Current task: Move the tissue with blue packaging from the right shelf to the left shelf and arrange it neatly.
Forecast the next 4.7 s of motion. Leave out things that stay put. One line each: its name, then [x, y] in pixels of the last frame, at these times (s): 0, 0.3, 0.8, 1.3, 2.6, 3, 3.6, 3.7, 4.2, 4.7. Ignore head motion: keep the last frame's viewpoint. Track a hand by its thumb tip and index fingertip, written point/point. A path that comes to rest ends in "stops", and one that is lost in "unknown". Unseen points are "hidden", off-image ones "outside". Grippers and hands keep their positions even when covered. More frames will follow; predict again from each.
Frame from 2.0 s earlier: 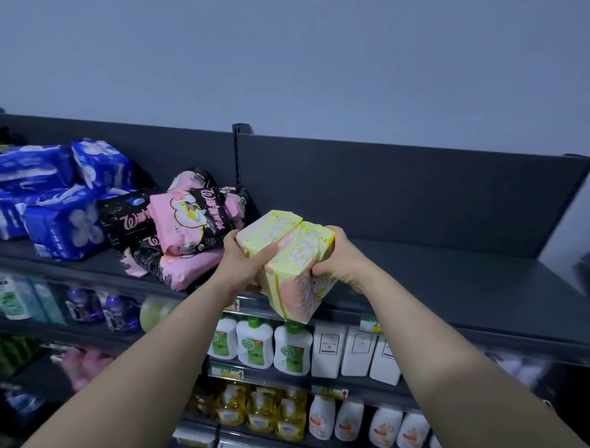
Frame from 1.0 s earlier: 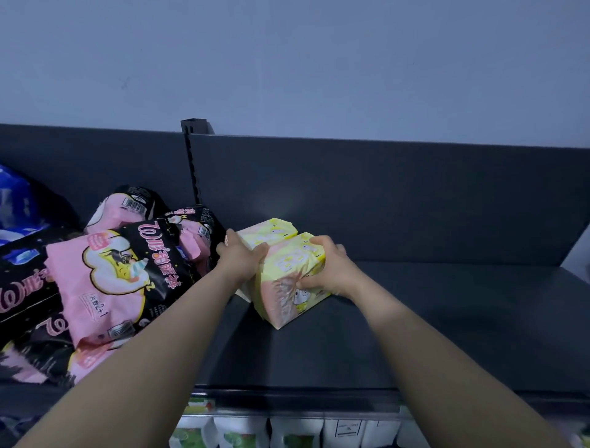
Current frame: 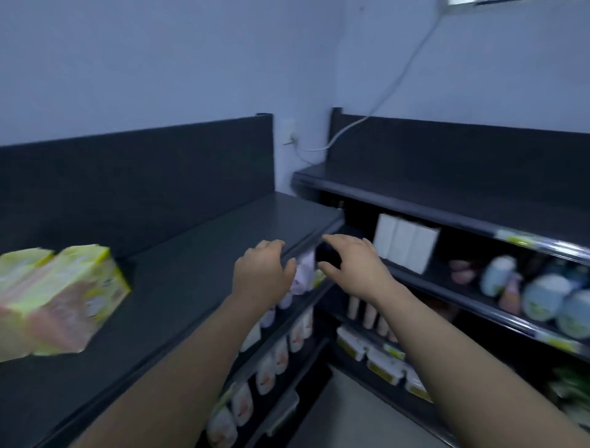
left hand: [292, 256]/[281, 242] [439, 254]/[425, 238] outside outside outside outside outside outside outside outside
right hand: [320, 260]/[323, 232] [470, 267]/[474, 241] outside outside outside outside outside outside outside outside

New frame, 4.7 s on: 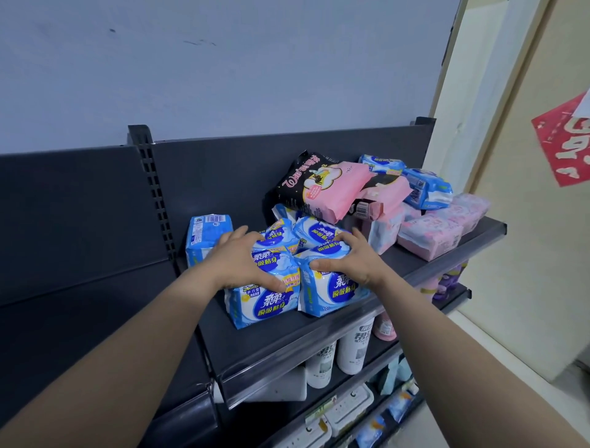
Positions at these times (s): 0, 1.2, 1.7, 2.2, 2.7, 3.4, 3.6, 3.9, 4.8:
bunch of four blue tissue packs: [295, 270] [240, 276] [159, 332] hidden hidden hidden hidden hidden hidden
left hand: [285, 290]/[264, 234] [225, 303]/[198, 232] [151, 375]/[56, 293] unknown
right hand: [313, 267]/[322, 245] [257, 274]/[269, 243] [179, 318]/[183, 271] unknown

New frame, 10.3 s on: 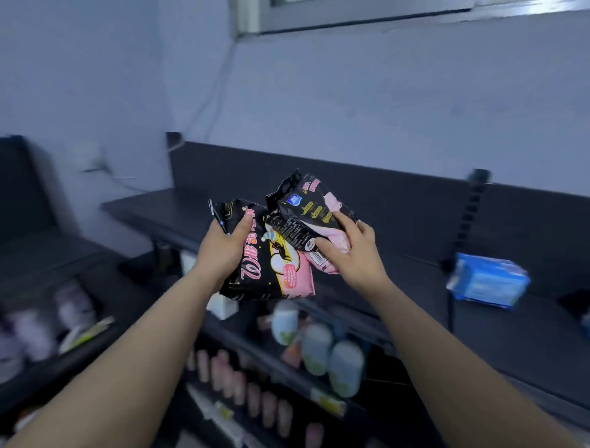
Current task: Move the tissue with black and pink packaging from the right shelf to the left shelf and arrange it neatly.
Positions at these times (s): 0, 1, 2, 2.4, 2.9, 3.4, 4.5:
black and pink tissue pack with cartoon: [265, 254] outside hidden hidden hidden hidden hidden
black and pink tissue pack: [312, 218] outside hidden hidden hidden hidden hidden
left hand: [252, 212]/[249, 215] outside unknown
right hand: [318, 241]/[333, 208] outside unknown

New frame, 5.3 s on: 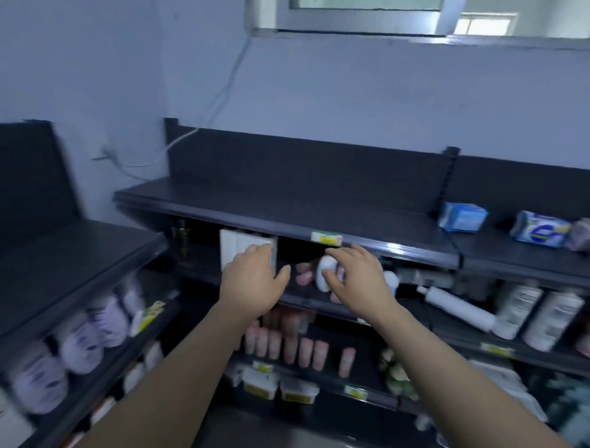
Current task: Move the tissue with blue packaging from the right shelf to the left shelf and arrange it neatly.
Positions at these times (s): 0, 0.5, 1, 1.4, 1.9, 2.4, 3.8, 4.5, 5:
blue tissue pack with barcode: [463, 217] [463, 217] [463, 217] [463, 217] [466, 219] [469, 219] [226, 261] outside outside
blue tissue pack: [540, 228] [540, 228] [540, 228] [540, 228] [541, 227] [536, 231] [269, 231] [60, 280] outside
left hand: [288, 261]/[272, 242] [415, 227]/[405, 210] [477, 220]/[469, 211] [483, 222]/[473, 210] [478, 223]/[462, 201] [477, 226]/[463, 205] [247, 264]/[188, 249] outside outside
right hand: [324, 269]/[326, 253] [446, 248]/[454, 235] [515, 247]/[528, 239] [539, 238]/[550, 228] [535, 229]/[547, 209] [530, 236]/[538, 217] [279, 242]/[270, 207] [73, 293]/[47, 247] outside

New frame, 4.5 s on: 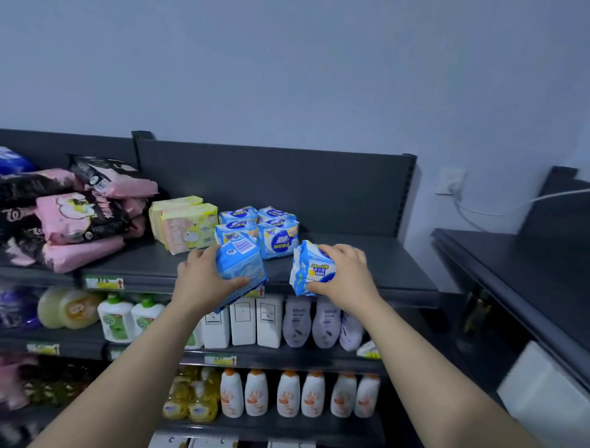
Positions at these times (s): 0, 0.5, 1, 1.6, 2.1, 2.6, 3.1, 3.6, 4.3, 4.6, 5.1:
blue tissue pack with barcode: [238, 266] [235, 250] [230, 243] [214, 240] hidden hidden hidden hidden hidden hidden hidden
blue tissue pack: [315, 269] [290, 258] [279, 254] [287, 251] [287, 251] hidden hidden hidden hidden hidden hidden
left hand: [249, 275]/[217, 243] [242, 261]/[219, 233] [238, 255]/[223, 228] [273, 252]/[270, 243] [428, 354]/[431, 327] unknown
right hand: [306, 283]/[319, 243] [279, 265]/[290, 235] [263, 260]/[275, 231] [294, 262]/[307, 252] [466, 402]/[492, 379] unknown

